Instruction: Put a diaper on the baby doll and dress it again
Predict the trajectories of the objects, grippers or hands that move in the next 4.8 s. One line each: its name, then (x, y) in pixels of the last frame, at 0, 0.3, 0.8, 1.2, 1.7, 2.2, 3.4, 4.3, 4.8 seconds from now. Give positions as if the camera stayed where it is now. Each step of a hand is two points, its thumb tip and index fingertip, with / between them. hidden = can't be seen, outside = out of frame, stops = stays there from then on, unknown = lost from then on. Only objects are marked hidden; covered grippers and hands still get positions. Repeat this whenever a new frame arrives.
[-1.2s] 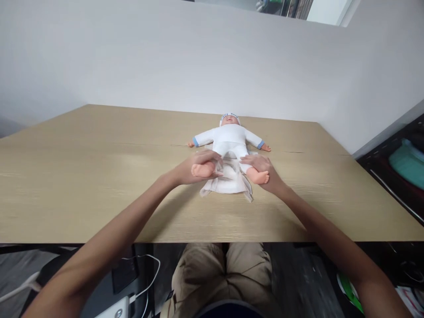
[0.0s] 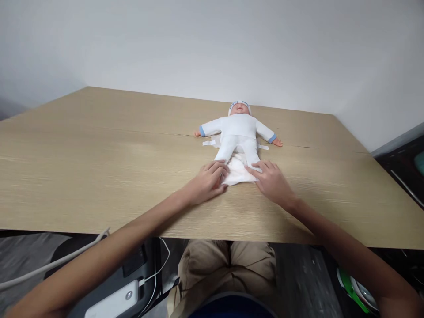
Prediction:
white diaper with orange print: (238, 170) (238, 162) (239, 139) (239, 141) (237, 139) (234, 144) (238, 159) (237, 157) (233, 156)
left hand: (227, 186)/(228, 179) (224, 153)/(224, 155) (231, 121)/(230, 124) (233, 121)/(229, 126) (232, 120)/(228, 126) (233, 128)/(230, 134) (256, 154)/(254, 146) (251, 148)/(254, 131) (208, 156)/(201, 155)
right hand: (257, 178)/(244, 167) (260, 163)/(252, 163) (251, 127)/(251, 131) (252, 130)/(252, 132) (243, 130)/(238, 121) (243, 139)/(237, 128) (265, 148)/(270, 158) (259, 156)/(249, 142) (225, 138)/(221, 131)

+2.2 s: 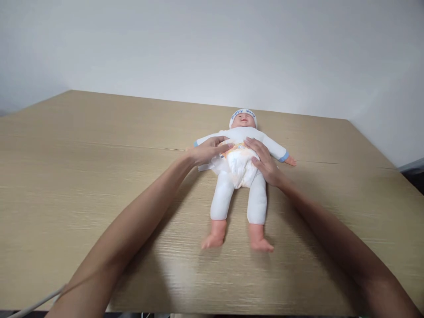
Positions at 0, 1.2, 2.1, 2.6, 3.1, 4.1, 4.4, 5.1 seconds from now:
white diaper with orange print: (240, 164) (244, 183) (245, 186) (238, 179) (241, 185) (241, 184) (241, 183) (244, 178)
left hand: (239, 147)/(235, 151) (266, 176)/(263, 165) (263, 175)/(266, 151) (207, 177)/(199, 174) (205, 173)/(203, 169) (234, 171)/(227, 152) (233, 172)/(227, 160) (242, 203)/(225, 206)
right hand: (251, 159)/(243, 144) (279, 171)/(284, 180) (272, 185)/(259, 165) (229, 163)/(223, 151) (221, 176)/(214, 185) (231, 162)/(238, 166) (237, 161)/(238, 157) (249, 202)/(254, 202)

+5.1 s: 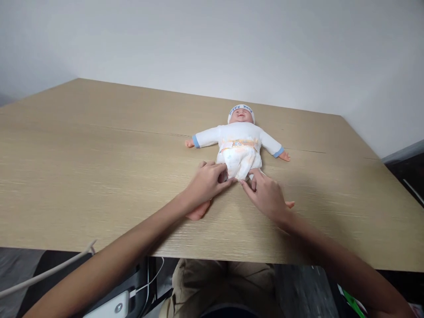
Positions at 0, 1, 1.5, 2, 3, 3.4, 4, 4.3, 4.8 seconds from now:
baby doll in white outfit: (239, 145) (239, 145) (239, 145) (239, 145) (239, 145) (239, 145) (240, 150) (240, 151) (283, 229)
white diaper with orange print: (239, 159) (238, 162) (237, 163) (238, 163) (237, 164) (238, 164) (238, 164) (239, 166) (297, 249)
left hand: (237, 180)/(222, 182) (228, 175)/(213, 167) (233, 175)/(231, 170) (233, 171)/(232, 174) (231, 172)/(228, 168) (213, 163)/(212, 161) (216, 143)/(207, 139) (225, 148)/(215, 147) (223, 234)/(219, 221)
right hand: (243, 180)/(248, 180) (245, 178)/(256, 175) (240, 181)/(246, 183) (241, 179)/(242, 181) (247, 183)/(249, 180) (271, 175)/(272, 169) (264, 150)/(266, 140) (260, 149)/(261, 147) (285, 195)/(277, 177)

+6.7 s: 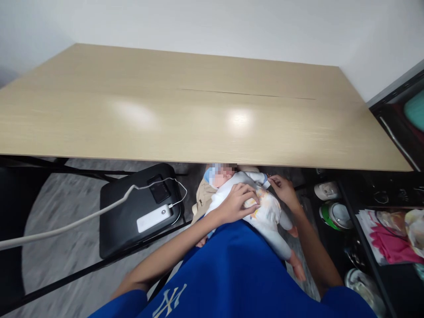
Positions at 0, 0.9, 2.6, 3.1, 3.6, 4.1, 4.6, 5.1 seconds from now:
baby doll in white outfit: (249, 203) (245, 204) (238, 196) (234, 200) (232, 207) (233, 207) (232, 212) (238, 224)
white diaper with orange print: (264, 209) (273, 218) hidden (261, 181) (257, 189) (255, 179) (252, 167) (252, 167)
left hand: (260, 207)/(258, 205) (250, 224)/(256, 210) (268, 208)/(271, 193) (258, 220)/(263, 203) (268, 237)/(264, 215) (264, 234)/(266, 218) (205, 216)/(203, 213) (196, 217)/(190, 196)
right hand: (268, 178)/(268, 181) (294, 201)/(290, 225) unknown

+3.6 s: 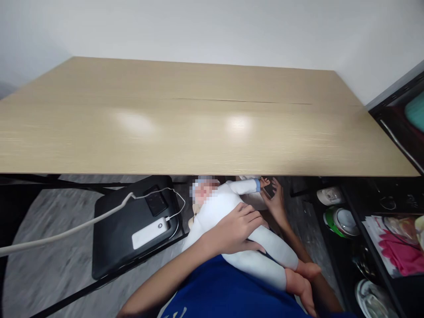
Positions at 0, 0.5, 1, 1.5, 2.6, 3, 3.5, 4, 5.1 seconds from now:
baby doll in white outfit: (231, 225) (231, 226) (231, 229) (235, 254) (232, 125) (231, 101) (230, 91) (230, 89) (226, 86)
white diaper with orange print: (257, 200) (255, 191) (251, 180) (251, 180) (251, 180) hidden hidden hidden (240, 185)
left hand: (271, 257)/(266, 230) (267, 256)/(269, 236) (203, 233)/(201, 227) (192, 237)/(186, 212) (211, 124)/(200, 123) (213, 103)/(202, 101) (214, 94)/(202, 89) (207, 97)/(200, 90) (178, 223)/(183, 221)
right hand: (263, 191)/(272, 179) (242, 195)/(235, 181) (236, 197)/(227, 189) (249, 197)/(240, 179) (258, 126)/(264, 126) (254, 106)/(259, 104) (251, 97)/(257, 97) (253, 99)/(259, 94) (256, 182)/(250, 182)

